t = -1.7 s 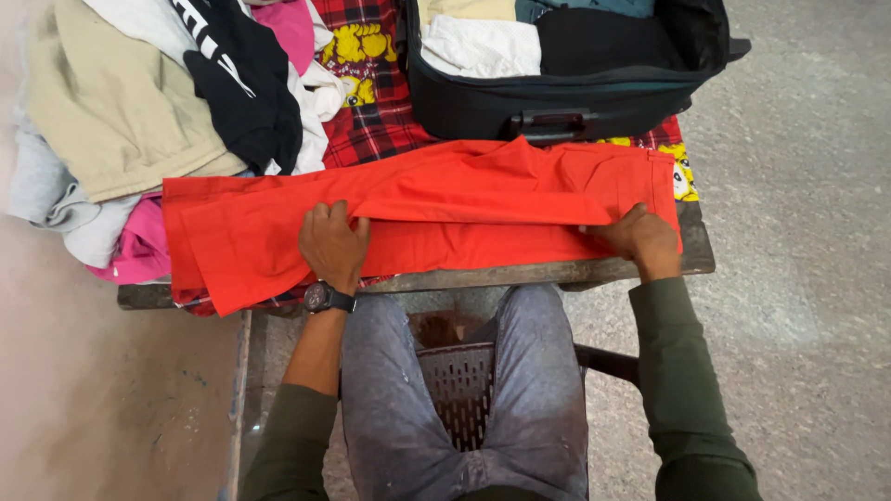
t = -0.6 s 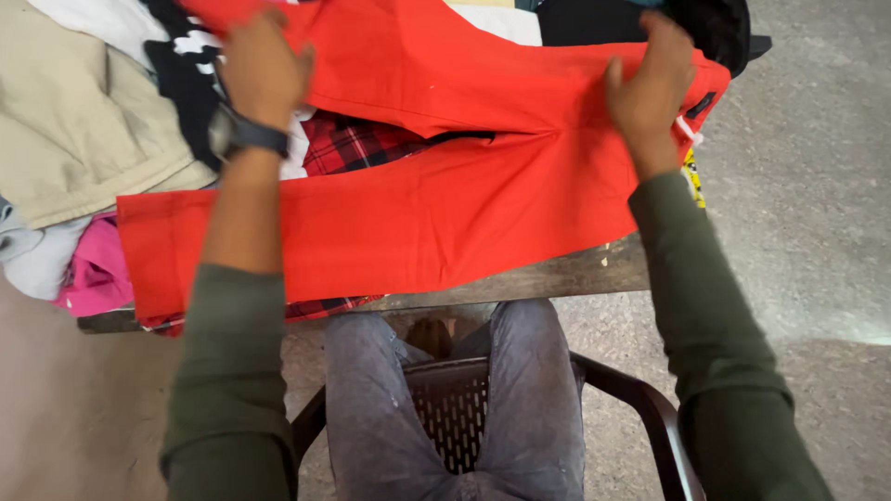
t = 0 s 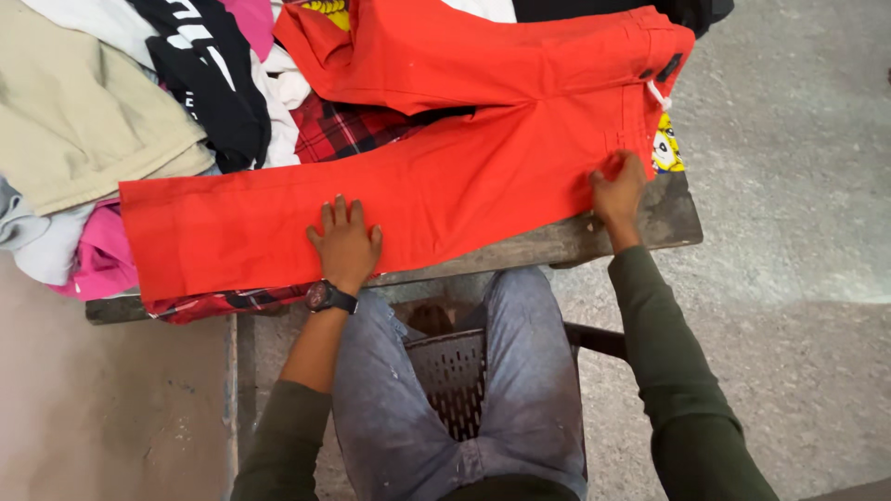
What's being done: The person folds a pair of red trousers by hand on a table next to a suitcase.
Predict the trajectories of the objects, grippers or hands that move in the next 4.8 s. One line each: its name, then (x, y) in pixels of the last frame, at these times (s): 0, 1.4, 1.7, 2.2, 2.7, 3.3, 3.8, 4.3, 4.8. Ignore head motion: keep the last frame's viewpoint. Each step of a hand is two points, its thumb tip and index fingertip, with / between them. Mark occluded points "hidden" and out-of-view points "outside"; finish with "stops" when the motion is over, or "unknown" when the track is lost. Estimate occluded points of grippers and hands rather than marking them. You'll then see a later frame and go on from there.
red trousers: (445, 156) (404, 162) (402, 159) stops
left hand: (380, 231)/(355, 202) (438, 225)/(435, 207) (420, 210)/(419, 198) (423, 217)/(426, 208) (439, 216)/(429, 208) (431, 224)/(435, 207) (470, 234)/(450, 204) (457, 221)/(448, 206) (455, 206)/(438, 189)
right hand: (595, 174)/(619, 153) (449, 242)/(461, 251) (479, 216)/(487, 209) (468, 209)/(496, 193) (475, 197)/(479, 189) (464, 213)/(463, 201) (472, 208)/(472, 201) (463, 218)/(468, 208) (466, 211)/(465, 204)

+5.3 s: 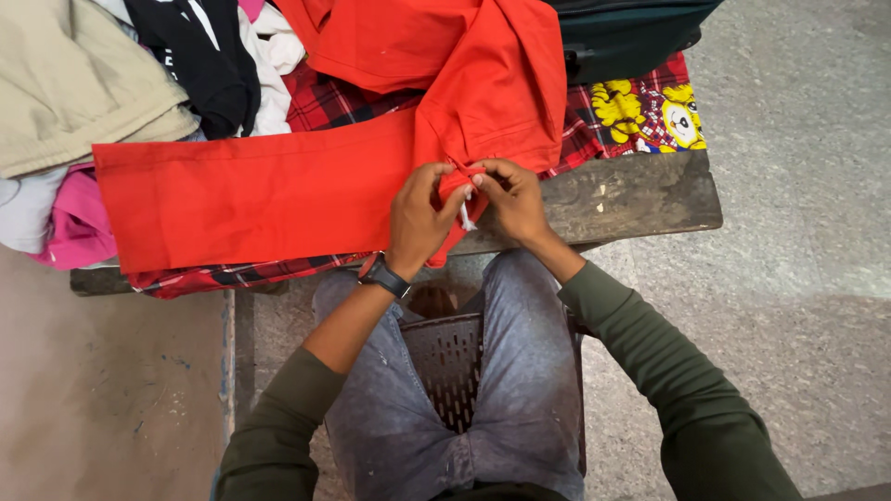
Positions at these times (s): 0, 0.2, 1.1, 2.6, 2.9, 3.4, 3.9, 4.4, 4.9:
left hand: (466, 190)/(446, 167) (457, 190)/(443, 165) (450, 190)/(451, 171) (447, 197)/(442, 182) (447, 197)/(444, 182) (451, 198)/(448, 186) (452, 203)/(451, 189) (458, 214)/(457, 191) (467, 216)/(455, 194)
right hand: (476, 178)/(471, 170) (468, 190)/(469, 180) (473, 186)/(477, 172) (464, 195)/(467, 185) (465, 195)/(469, 184) (466, 198)/(464, 186) (468, 194)/(469, 187) (488, 173)/(487, 173) (474, 192)/(470, 186)

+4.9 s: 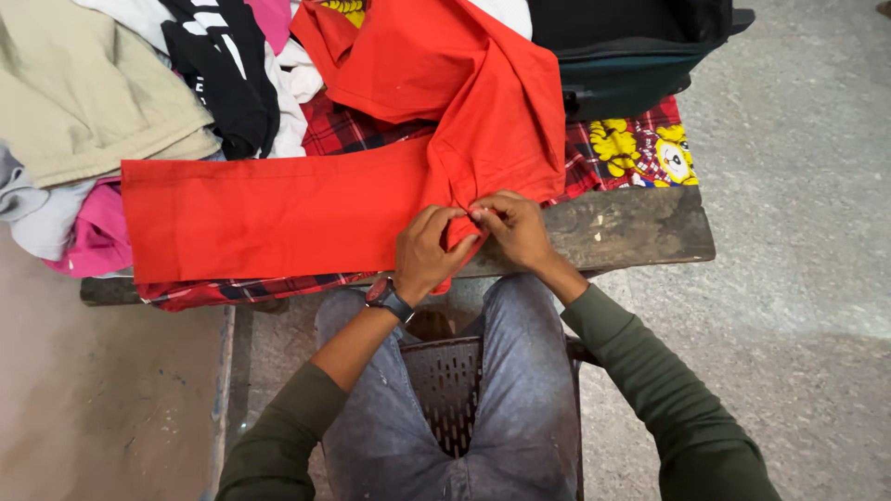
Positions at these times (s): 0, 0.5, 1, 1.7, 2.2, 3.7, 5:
left hand: (471, 234)/(460, 213) (467, 223)/(454, 209) (464, 217)/(455, 205) (456, 204)/(450, 205) (446, 196)/(443, 199) (421, 193)/(421, 188) (449, 224)/(448, 202)
right hand: (478, 211)/(474, 205) (476, 217)/(470, 210) (485, 201)/(481, 200) (477, 206)/(476, 203) (476, 233)/(467, 207) (477, 236)/(473, 223) (470, 253)/(466, 238)

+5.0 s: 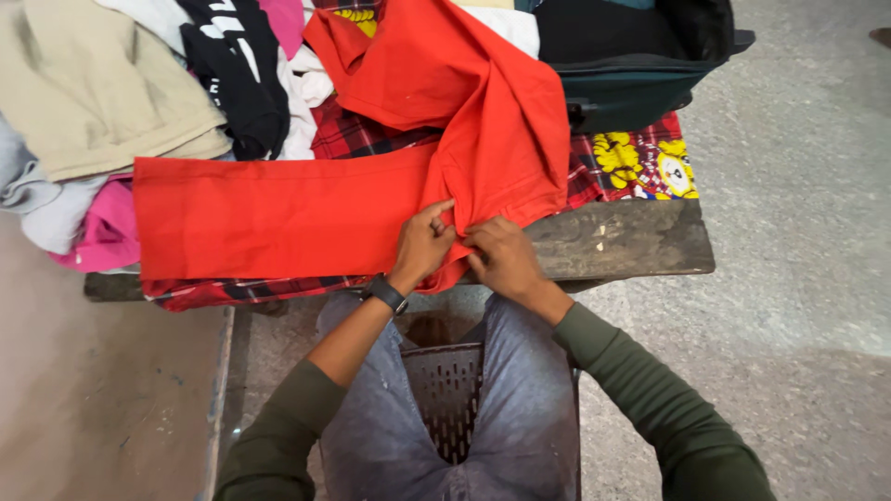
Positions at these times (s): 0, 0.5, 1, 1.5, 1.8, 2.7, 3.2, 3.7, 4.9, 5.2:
red trousers: (418, 164) (423, 164) (425, 164) (423, 164) (418, 166) (428, 169) (435, 180) (433, 184) (445, 184) (442, 183)
left hand: (452, 229)/(451, 206) (452, 237)/(450, 233) (443, 213)/(436, 213) (417, 182)/(409, 181) (415, 185)/(408, 183) (422, 215)/(402, 193) (428, 237)/(407, 207) (432, 240)/(411, 213) (445, 236)/(438, 194) (447, 230)/(428, 192)
right hand: (472, 257)/(469, 243) (472, 267)/(468, 256) (467, 265)/(467, 258) (465, 260)/(473, 263) (475, 259)/(476, 252) (510, 240)/(498, 228) (627, 196)/(624, 183) (554, 239)/(544, 183) (492, 264)/(480, 223) (493, 265)/(481, 229)

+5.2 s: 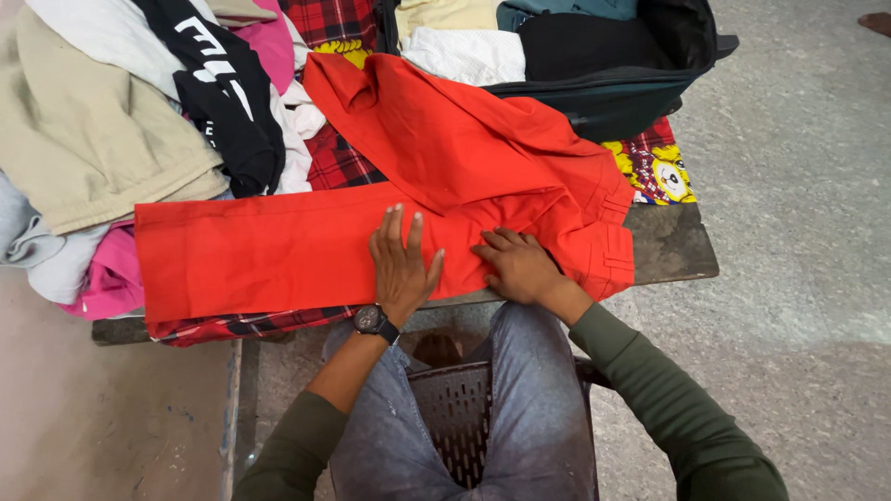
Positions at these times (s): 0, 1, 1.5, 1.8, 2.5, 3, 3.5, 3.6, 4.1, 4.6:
left hand: (442, 251)/(420, 215) (421, 203)/(387, 178) (407, 142)/(398, 149) (413, 140)/(369, 145) (397, 148)/(394, 159) (394, 156)/(371, 139) (397, 116)/(391, 92) (397, 122)/(395, 109) (405, 117)/(393, 71) (359, 190)/(334, 180)
right hand: (490, 282)/(476, 246) (501, 266)/(489, 258) (507, 269)/(494, 262) (504, 270)/(492, 261) (505, 268)/(493, 260) (502, 266)/(492, 258) (504, 267)/(495, 259) (504, 266)/(496, 257) (547, 216)/(578, 166) (575, 200)/(582, 189)

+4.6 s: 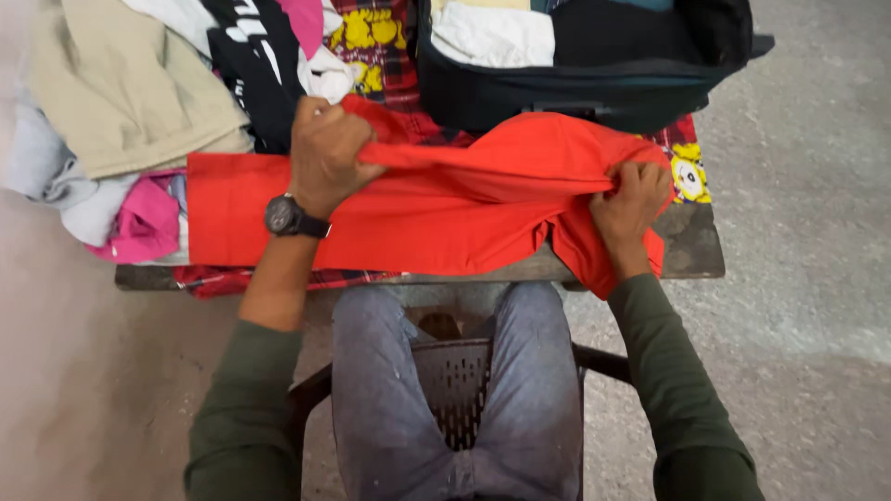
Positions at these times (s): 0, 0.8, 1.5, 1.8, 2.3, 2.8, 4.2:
red trousers: (459, 195) (440, 212) (429, 204) (430, 207) (421, 206) stops
left hand: (390, 155)/(367, 143) (326, 170)/(316, 167) (480, 235)/(469, 175) (419, 171)/(423, 142) (403, 185)/(421, 139) (422, 225)/(423, 171) (401, 185)/(382, 192)
right hand: (602, 186)/(611, 175) (598, 191)/(615, 185) (514, 231)/(515, 208) (516, 215)/(546, 160) (546, 200)/(558, 182) (511, 213)/(514, 205) (508, 262)/(525, 193)

